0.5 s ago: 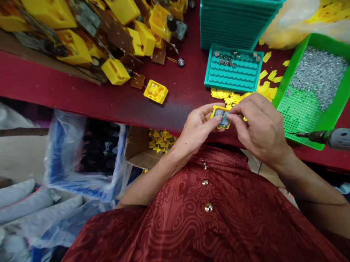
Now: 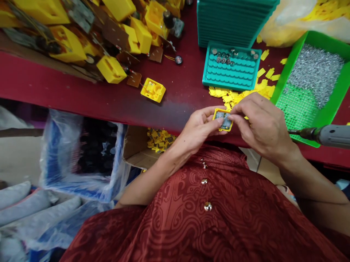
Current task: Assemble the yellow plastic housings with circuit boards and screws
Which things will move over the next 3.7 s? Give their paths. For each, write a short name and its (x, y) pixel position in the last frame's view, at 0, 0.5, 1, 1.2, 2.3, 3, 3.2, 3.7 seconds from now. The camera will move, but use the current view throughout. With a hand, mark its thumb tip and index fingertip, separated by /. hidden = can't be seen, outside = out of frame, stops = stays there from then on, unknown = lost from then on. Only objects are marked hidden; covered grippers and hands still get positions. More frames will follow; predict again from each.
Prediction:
yellow plastic housing with grey circuit board: (223, 120) (226, 122) (227, 123) (224, 123) (246, 127) (245, 122) (245, 121) (243, 119)
grey electric screwdriver: (330, 135) (330, 135) (330, 135) (330, 135) outside outside outside outside
left hand: (238, 121)/(229, 114) (239, 123)/(232, 114) (241, 123)/(235, 117) (236, 125)/(233, 115) (264, 132)/(246, 120) (261, 124)/(248, 115) (261, 123)/(249, 114) (258, 119)/(246, 112)
right hand: (230, 114)/(231, 118) (232, 120)/(232, 125) (232, 120)/(234, 124) (231, 120)/(231, 126) outside outside outside outside

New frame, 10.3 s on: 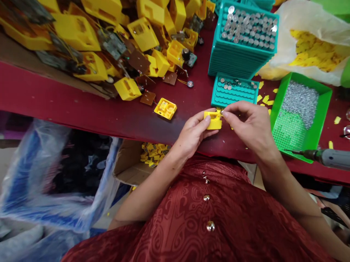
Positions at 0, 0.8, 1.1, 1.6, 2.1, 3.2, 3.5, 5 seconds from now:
left hand: (212, 115)/(216, 111) (219, 118)/(221, 115) (218, 117)/(220, 114) (222, 122)/(221, 115) (211, 118)/(209, 115) (218, 123)/(214, 112) (221, 128)/(219, 114) (230, 120)/(217, 114)
right hand: (224, 112)/(219, 114) (226, 115)/(224, 116) (223, 118)/(223, 119) (218, 123)/(223, 126) (231, 88)/(230, 90) (216, 118)/(216, 121) (220, 121)/(226, 121) (221, 122)/(221, 119)

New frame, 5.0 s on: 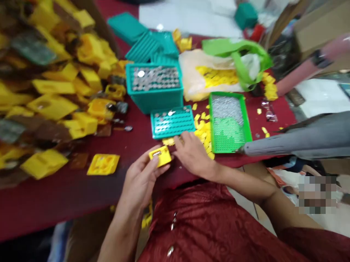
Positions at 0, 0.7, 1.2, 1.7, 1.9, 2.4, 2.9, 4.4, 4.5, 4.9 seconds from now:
yellow plastic housing with grey circuit board: (160, 156) (161, 152) (170, 153) (157, 155) (159, 156) (166, 153) (168, 155) (180, 162) (193, 162) (215, 157)
grey electric screwdriver: (304, 138) (304, 138) (304, 138) (304, 138) (304, 138) (304, 138) (304, 138) (304, 138) (280, 137) (290, 99)
small yellow battery cover: hidden hidden hidden hidden hidden (181, 142) (170, 152) hidden hidden hidden
left hand: (167, 151)/(163, 146) (165, 150)/(162, 144) (172, 150)/(171, 144) (159, 153)/(157, 146) (160, 153)/(160, 145) (167, 152)/(164, 143) (173, 155)/(167, 143) (188, 161)/(183, 151) (201, 164)/(196, 152) (220, 159)/(218, 149)
right hand: (175, 147)/(177, 143) (181, 143)/(178, 147) (176, 145)/(181, 143) (183, 142)/(181, 143) (183, 142)/(180, 144) (182, 141)/(183, 141) (171, 152)/(172, 152) unknown

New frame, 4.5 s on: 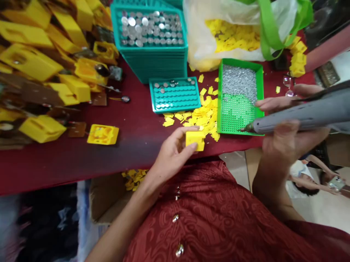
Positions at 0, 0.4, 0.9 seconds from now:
yellow plastic housing with grey circuit board: (195, 140) (220, 136) (204, 131)
grey electric screwdriver: (306, 115) (327, 68) (317, 85)
left hand: (203, 143)/(198, 131) (226, 139)/(223, 129) (213, 127)/(203, 123)
right hand: (306, 113)/(312, 86) (308, 62)/(288, 69) (299, 70)/(288, 73)

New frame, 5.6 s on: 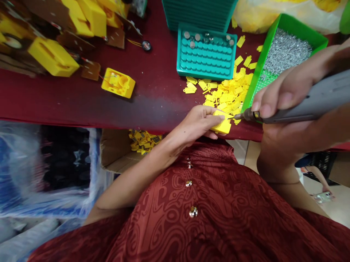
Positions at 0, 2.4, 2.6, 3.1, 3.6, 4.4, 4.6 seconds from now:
open yellow plastic housing: (118, 83) (118, 83) (121, 81) (146, 104) (123, 118) (143, 112) (148, 116)
brown circuit board with wired microphone: (90, 71) (90, 71) (90, 71) (117, 85) (138, 92) (157, 94) (173, 102)

